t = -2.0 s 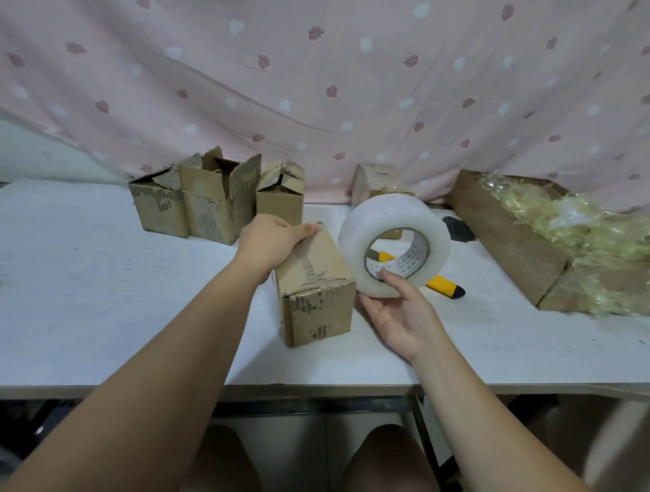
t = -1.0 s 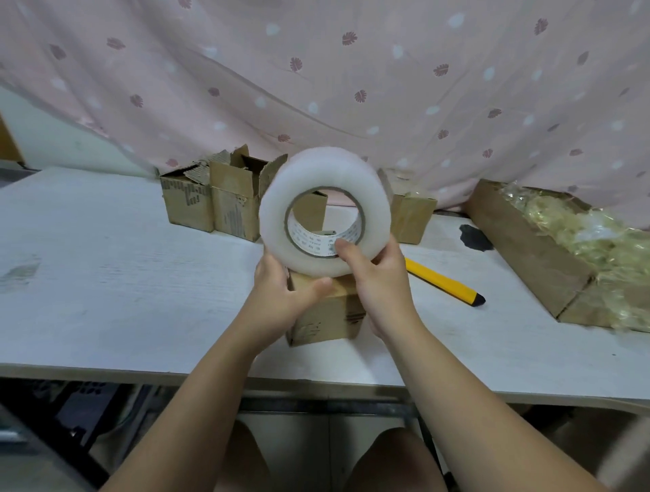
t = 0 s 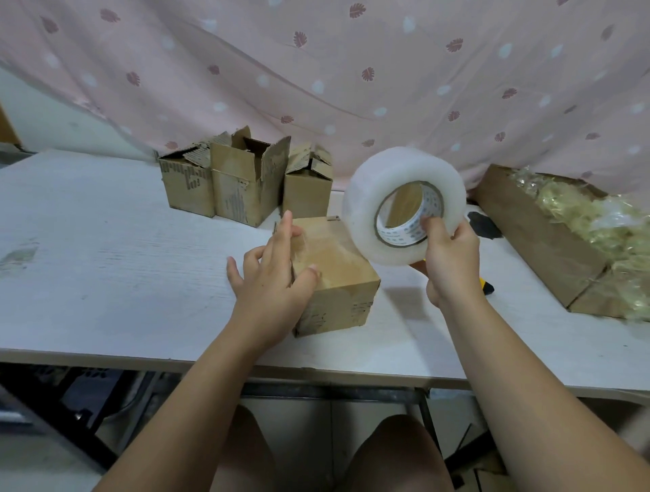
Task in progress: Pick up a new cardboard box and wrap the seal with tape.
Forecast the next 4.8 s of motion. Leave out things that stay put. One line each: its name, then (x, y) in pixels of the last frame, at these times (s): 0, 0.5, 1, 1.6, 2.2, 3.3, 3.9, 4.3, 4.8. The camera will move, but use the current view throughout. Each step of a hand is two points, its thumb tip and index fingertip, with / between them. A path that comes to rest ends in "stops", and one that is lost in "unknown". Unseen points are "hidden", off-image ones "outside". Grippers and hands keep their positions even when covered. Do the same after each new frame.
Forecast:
small closed cardboard box: (328, 274) (329, 274) (331, 274) (332, 271) (333, 269) (315, 287) (319, 279) stops
roll of clear packing tape: (404, 206) (415, 231) (408, 249) (412, 251) (416, 231) (337, 195) (397, 207) (410, 224) (414, 260)
left hand: (306, 267)/(292, 211) (305, 268)/(295, 213) (310, 263)/(313, 220) (401, 269)/(363, 224) (385, 266)/(358, 217) (317, 251)/(303, 236) (314, 248)/(293, 215) (314, 248)/(293, 217) (323, 249)/(337, 225)
right hand: (422, 217)/(421, 208) (434, 237)/(432, 227) (425, 250)/(439, 226) (426, 257)/(446, 233) (429, 227)/(437, 226) (345, 222)/(350, 230) (399, 232)/(401, 221) (416, 243)/(416, 228) (426, 271)/(427, 270)

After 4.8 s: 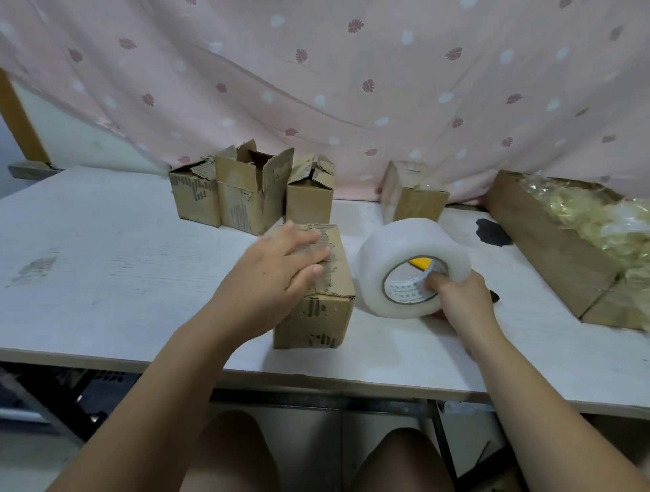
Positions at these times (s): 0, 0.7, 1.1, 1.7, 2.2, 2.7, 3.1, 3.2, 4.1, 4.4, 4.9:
small closed cardboard box: (316, 286) (322, 284) (357, 277) (330, 290) (336, 285) (335, 284) (333, 283) (331, 281) (324, 288) (321, 292) (327, 286)
roll of clear packing tape: (413, 268) (412, 268) (437, 225) (363, 205) (400, 208) (428, 263) (422, 265) (422, 264) (349, 200) (335, 202) (395, 204)
left hand: (316, 257)/(331, 234) (370, 280)/(361, 232) (365, 255)/(366, 222) (332, 258)/(324, 243) (330, 264)/(319, 233) (329, 263)/(321, 232) (388, 266)/(348, 240) (379, 272)/(352, 233) (321, 252)/(329, 229) (330, 266)/(319, 233) (333, 261)/(318, 230)
right hand: (425, 279)/(426, 278) (418, 270)/(430, 270) (452, 218)/(457, 216) (352, 232)/(361, 222) (403, 238)/(407, 224) (431, 286)/(434, 272) (426, 287)/(427, 276) (423, 287)/(427, 276) (346, 228)/(351, 224) (347, 229)/(357, 230) (401, 231)/(404, 221)

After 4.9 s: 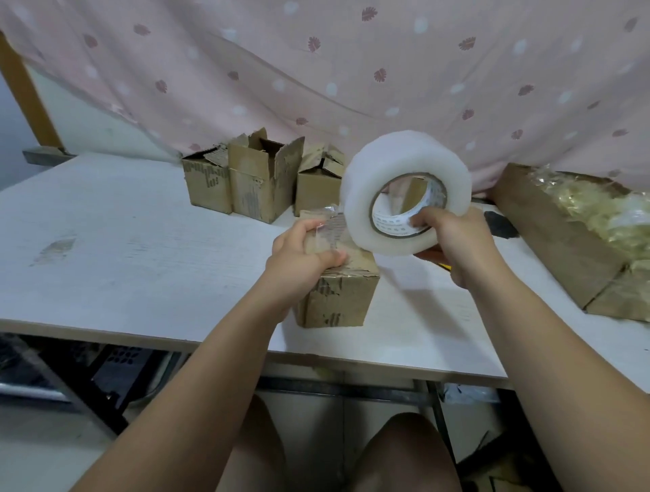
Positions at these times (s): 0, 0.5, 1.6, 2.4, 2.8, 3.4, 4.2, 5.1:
small closed cardboard box: (337, 271) (339, 272) (335, 271) (333, 270) (326, 272) (327, 280) stops
roll of clear packing tape: (405, 193) (410, 194) (422, 249) (423, 249) (421, 239) (360, 189) (414, 215) (432, 258)
left hand: (344, 247)/(330, 217) (345, 246)/(331, 214) (340, 202)/(331, 226) (338, 195)/(314, 213) (371, 260)/(367, 222) (340, 245)/(337, 208) (332, 260)/(316, 234) (381, 261)/(365, 229)
right hand: (411, 219)/(414, 209) (416, 217)/(421, 206) (417, 270)/(420, 270) (419, 269)/(418, 270) (424, 256)/(424, 250) (358, 210)/(369, 200) (427, 223)/(428, 215) (437, 260)/(445, 256)

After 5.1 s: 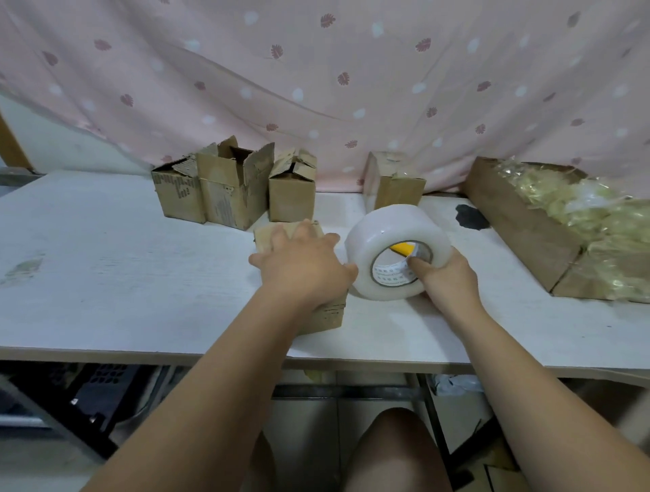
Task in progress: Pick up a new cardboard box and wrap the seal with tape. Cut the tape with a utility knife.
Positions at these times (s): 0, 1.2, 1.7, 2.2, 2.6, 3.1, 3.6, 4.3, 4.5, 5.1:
small closed cardboard box: (303, 277) (302, 280) (300, 275) (301, 278) (301, 278) (299, 277) (299, 277) (283, 260) (281, 258) (278, 257)
roll of clear packing tape: (398, 253) (327, 193) (389, 247) (383, 253) (380, 254) (380, 254) (380, 254) (380, 254) (380, 254) (392, 259)
yellow utility knife: (417, 255) (417, 255) (417, 255) (417, 255) (417, 255) (473, 208) (362, 195) (365, 201) (393, 194) (431, 220)
left hand: (350, 260)/(335, 229) (296, 256)/(287, 225) (299, 245)/(289, 228) (349, 245)/(329, 244) (356, 256)/(337, 225) (357, 268)/(325, 214) (353, 269)/(336, 238) (311, 260)/(314, 249) (310, 252)/(310, 246) (307, 251)/(306, 245)
right hand: (407, 255)/(414, 250) (341, 217)/(344, 211) (395, 262)/(398, 257) (397, 280)/(407, 235) (433, 257)/(427, 230) (467, 227)/(445, 194) (308, 205)/(334, 198) (326, 200)/(340, 195) (357, 198)/(369, 185) (411, 246)/(414, 207)

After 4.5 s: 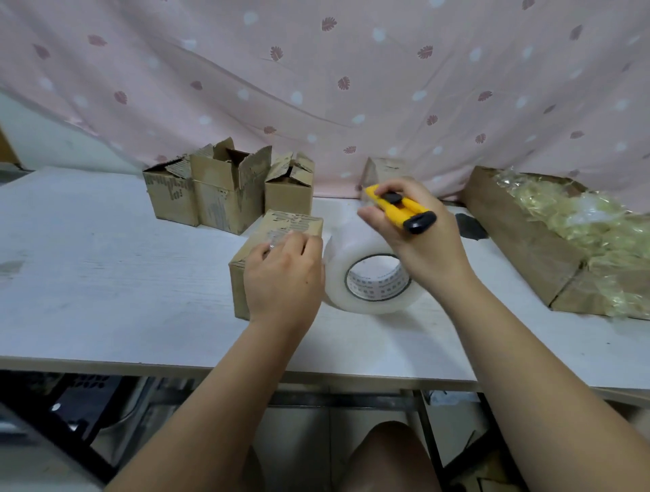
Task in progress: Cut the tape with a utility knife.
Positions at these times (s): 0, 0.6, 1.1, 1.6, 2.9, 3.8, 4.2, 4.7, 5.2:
small closed cardboard box: (275, 266) (272, 265) (263, 263) (261, 262) (261, 261) (263, 260) (261, 261) (259, 259) (251, 258)
roll of clear packing tape: (374, 265) (390, 270) (422, 271) (386, 269) stops
yellow utility knife: (396, 208) (432, 234) (409, 236) (415, 237) (400, 208) (372, 218) (408, 196) (335, 236) (343, 244)
left hand: (305, 260)/(305, 255) (303, 259)/(302, 253) (295, 266)/(302, 240) (339, 244)/(298, 216) (347, 240)/(288, 184) (351, 250)/(294, 182) (332, 247)/(294, 200) (334, 256)/(298, 224) (315, 266)/(285, 232)
right hand: (356, 207)/(369, 194) (410, 257)/(415, 217) (407, 262)/(400, 217) (358, 208)/(368, 201) (367, 205)/(359, 221) (345, 219)/(346, 237) (368, 186)/(376, 169) (325, 248)/(334, 225) (340, 258)/(334, 242)

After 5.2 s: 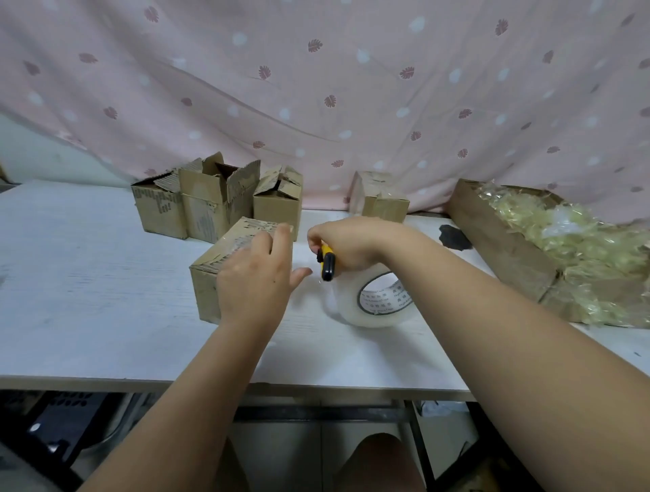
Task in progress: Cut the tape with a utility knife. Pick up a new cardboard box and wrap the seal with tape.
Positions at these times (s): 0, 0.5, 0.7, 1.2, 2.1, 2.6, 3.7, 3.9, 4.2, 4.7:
small closed cardboard box: (239, 271) (219, 266) (203, 265) (204, 266) (206, 269) stops
yellow utility knife: (327, 258) (297, 284) (287, 304) (293, 300) (289, 277) (352, 237) (441, 297) (428, 307) (424, 307) (424, 310)
left hand: (302, 278)/(273, 245) (248, 301)/(245, 267) (231, 297)/(227, 277) (240, 244)/(241, 235) (255, 267)/(254, 229) (341, 347)/(307, 299) (296, 328)/(286, 310) (285, 335)/(279, 356) (236, 270)/(238, 256) (238, 259)/(217, 244)
right hand: (326, 270)/(320, 255) (297, 288)/(301, 273) (296, 296)/(295, 283) (302, 275)/(294, 274) (294, 254)/(281, 246) (348, 226)/(341, 213) (442, 282)/(436, 289) (437, 300)/(431, 291) (432, 292)/(431, 291) (439, 295)/(422, 293)

